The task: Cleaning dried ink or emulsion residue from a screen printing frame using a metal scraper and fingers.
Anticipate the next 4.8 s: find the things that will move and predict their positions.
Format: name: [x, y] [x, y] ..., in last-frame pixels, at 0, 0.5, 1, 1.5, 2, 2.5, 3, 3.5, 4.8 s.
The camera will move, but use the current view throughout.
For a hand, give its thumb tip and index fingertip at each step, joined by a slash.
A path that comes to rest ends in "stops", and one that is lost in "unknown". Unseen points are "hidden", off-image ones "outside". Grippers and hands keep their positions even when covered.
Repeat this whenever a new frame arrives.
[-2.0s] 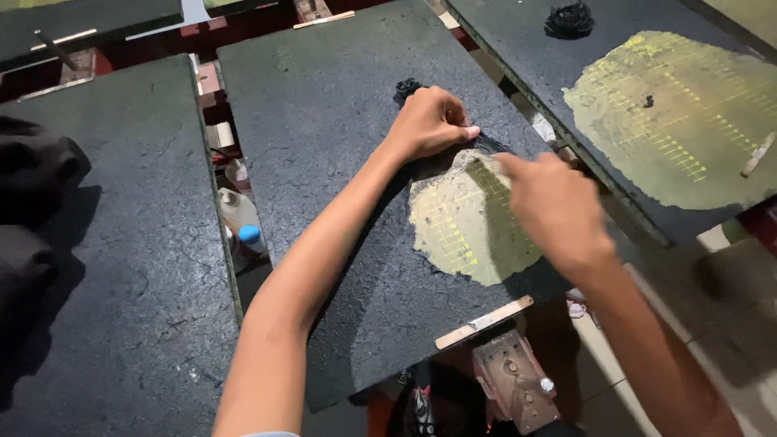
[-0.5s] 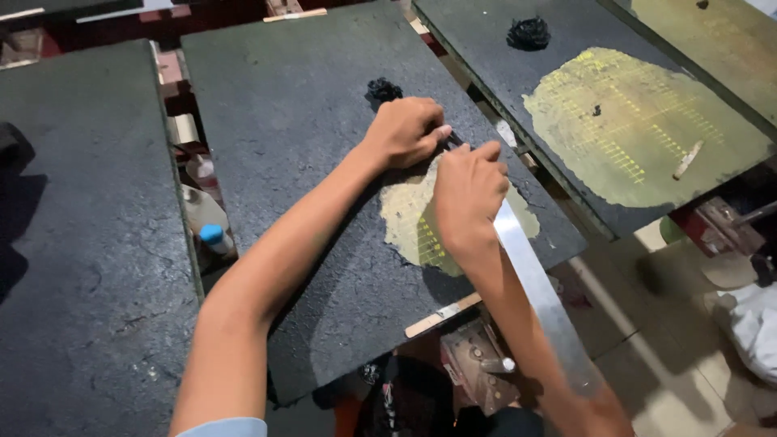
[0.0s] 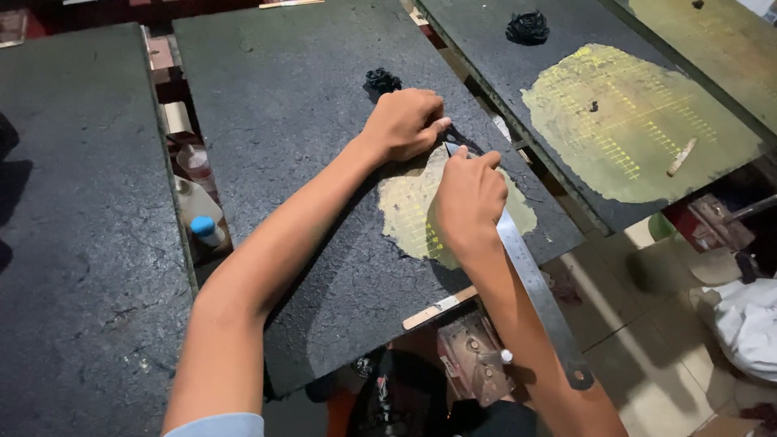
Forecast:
long steel ruler: [522, 265] [517, 259] [532, 247] [540, 209] [535, 149] [545, 170] [539, 168] [539, 150] [543, 145]
strip of black dried ink: [454, 134] [457, 135] [450, 139] [427, 129] [427, 129] [427, 129] [427, 129] [427, 129] [449, 126]
left hand: [446, 124]/[433, 123] [447, 124]/[433, 122] [446, 122]/[433, 120] [439, 104]/[425, 126] [415, 70]/[419, 95] [416, 56]/[423, 98] [396, 39]/[417, 89] [406, 39]/[419, 96] [429, 128]/[435, 125]
right hand: [462, 161]/[467, 163] [461, 163]/[463, 156] [467, 165]/[463, 147] [474, 152]/[487, 131] [458, 153]/[457, 139] [457, 135]/[468, 128] [451, 127]/[456, 136] [440, 146]/[452, 141] [448, 154]/[455, 131]

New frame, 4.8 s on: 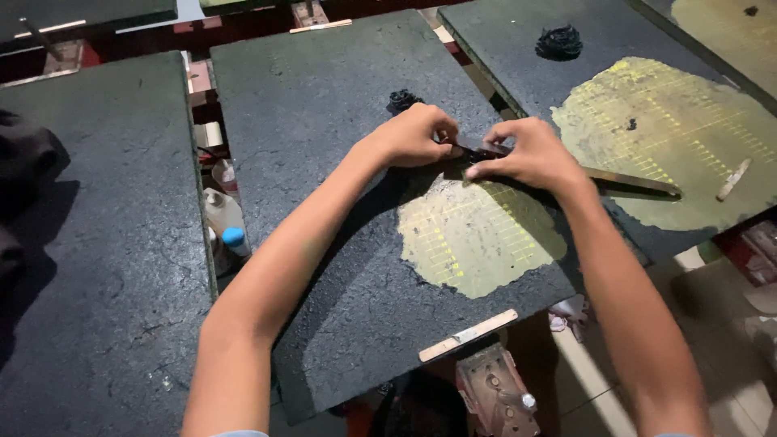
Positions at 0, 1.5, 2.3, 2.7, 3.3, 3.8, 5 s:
long steel ruler: [575, 172] [608, 190] [629, 191] [622, 188] [603, 187] [617, 188] [620, 189]
strip of black dried ink: [474, 153] [471, 157] [492, 162] [492, 169] [490, 155] [496, 167] [476, 154]
left hand: [454, 153]/[460, 149] [469, 118]/[459, 132] [493, 167]/[497, 157] [487, 164]/[493, 147] [496, 168]/[508, 156] [488, 165]/[489, 160] [490, 170]/[496, 160]
right hand: [473, 179]/[481, 156] [499, 191]/[504, 170] [509, 183]/[517, 160] [523, 184]/[517, 179] [531, 185]/[527, 170] [516, 191]/[513, 169] [509, 183]/[508, 168]

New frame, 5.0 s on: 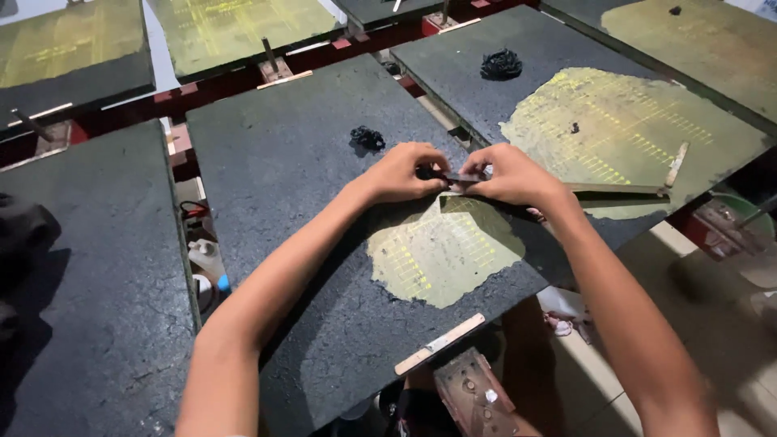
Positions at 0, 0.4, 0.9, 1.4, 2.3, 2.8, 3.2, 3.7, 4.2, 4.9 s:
long steel ruler: [561, 188] [549, 190] [564, 192] [566, 193] [619, 293] [588, 289] [616, 318] [612, 337] [624, 398] [587, 371]
strip of black dried ink: [430, 174] [432, 174] [444, 175] [437, 179] [473, 179] [474, 172] [467, 162] [458, 171] [437, 164] [447, 179]
left hand: [445, 186]/[449, 176] [438, 183]/[447, 177] [448, 176]/[458, 138] [443, 196]/[447, 166] [481, 192]/[477, 186] [483, 189]/[480, 182] [483, 174]/[477, 170] [475, 198]/[466, 171] [431, 171]/[452, 157] [454, 205]/[446, 177]
right hand: [463, 195]/[461, 182] [470, 195]/[471, 184] [468, 183]/[466, 174] [467, 183]/[461, 163] [492, 226]/[500, 216] [470, 206]/[471, 204] [507, 223]/[504, 213] [591, 345]/[594, 291] [604, 398]/[605, 356] [566, 372]/[564, 333]

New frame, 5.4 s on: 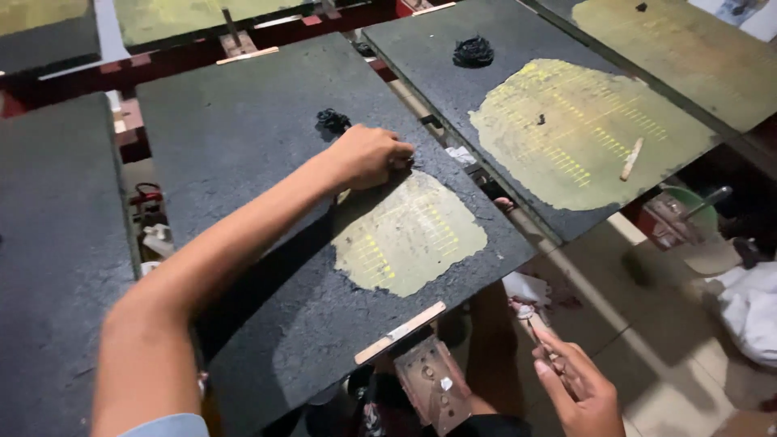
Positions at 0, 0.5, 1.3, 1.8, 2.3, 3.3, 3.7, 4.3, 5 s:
long steel ruler: [559, 367] [553, 352] [533, 358] [545, 345] [544, 347] [558, 355] [548, 352] [504, 337] [509, 325]
strip of black dried ink: [404, 161] [340, 182] [365, 174] [365, 170] [315, 207] [302, 194] [315, 206] [340, 196] [308, 200]
left hand: [394, 159]/[394, 163] [330, 168]/[323, 180] [376, 173]/[341, 178] [370, 171]/[337, 174] [309, 203]/[272, 220] [306, 198]/[296, 201] [294, 219]/[314, 205] [335, 204]/[327, 220] [321, 210]/[318, 193]
right hand: [540, 365]/[538, 332] [525, 338]/[524, 306] [515, 359]/[513, 327] [542, 352]/[540, 322] [533, 351]/[533, 322] [556, 369]/[553, 336] [542, 363]/[539, 332] [479, 330]/[467, 300] [486, 322]/[476, 288]

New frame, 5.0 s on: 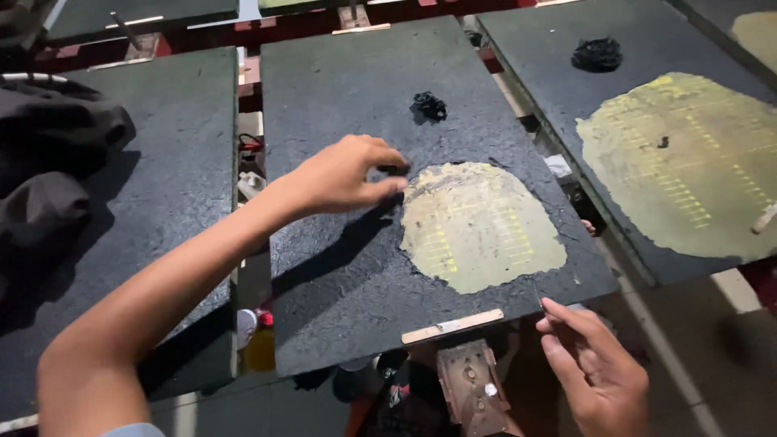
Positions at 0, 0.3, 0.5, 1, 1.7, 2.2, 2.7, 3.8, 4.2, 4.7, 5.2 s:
long steel ruler: [575, 352] [578, 351] [572, 354] [571, 325] [555, 188] [560, 177] [574, 179] [594, 191] [649, 202] [607, 237] [601, 237]
strip of black dried ink: [396, 174] [397, 188] [402, 194] [418, 174] hidden hidden hidden hidden hidden hidden hidden
left hand: [407, 186]/[407, 170] [402, 196]/[397, 186] [397, 200]/[398, 191] [428, 186]/[432, 188] [427, 117]/[388, 106] [418, 77]/[422, 93] [425, 97]/[418, 96] [465, 157]/[460, 154] [465, 157]/[463, 138] [474, 159]/[476, 144] [476, 154]/[462, 146]
right hand: [549, 341]/[547, 304] [551, 344]/[554, 306] [546, 349]/[549, 310] [542, 321]/[539, 280] [478, 97]/[480, 83] [491, 97]/[491, 83] [491, 102]/[490, 92] [509, 98]/[505, 90] [504, 158]/[503, 148] [521, 163]/[522, 151] [516, 163]/[515, 151]

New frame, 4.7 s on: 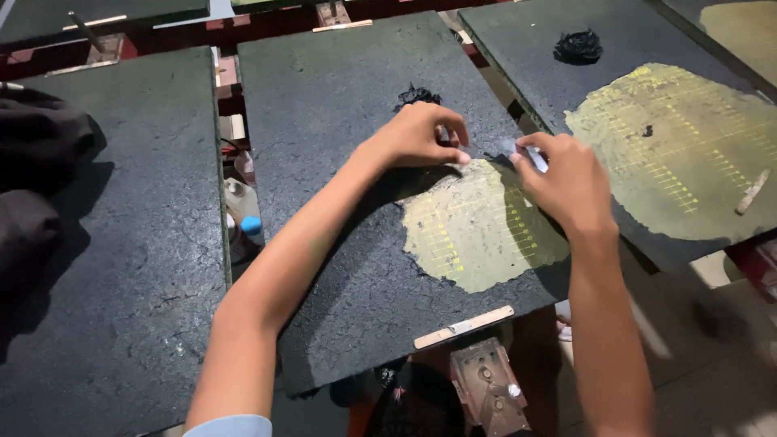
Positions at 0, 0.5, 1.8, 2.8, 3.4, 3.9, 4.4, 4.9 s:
long steel ruler: [607, 231] [602, 232] [592, 226] [585, 218] [599, 228] [605, 271] [629, 262] [546, 287]
left hand: [469, 159]/[470, 143] [467, 153]/[453, 145] [469, 159]/[463, 150] [463, 146]/[451, 143] [465, 145]/[450, 136] [465, 131]/[464, 127] [472, 153]/[463, 144] [467, 146]/[453, 137]
right hand: [517, 161]/[516, 149] [514, 162]/[510, 149] [503, 177]/[498, 165] [481, 169]/[480, 160] [477, 177]/[476, 164] [495, 186]/[496, 174] [504, 190]/[499, 184] [474, 181]/[480, 180]

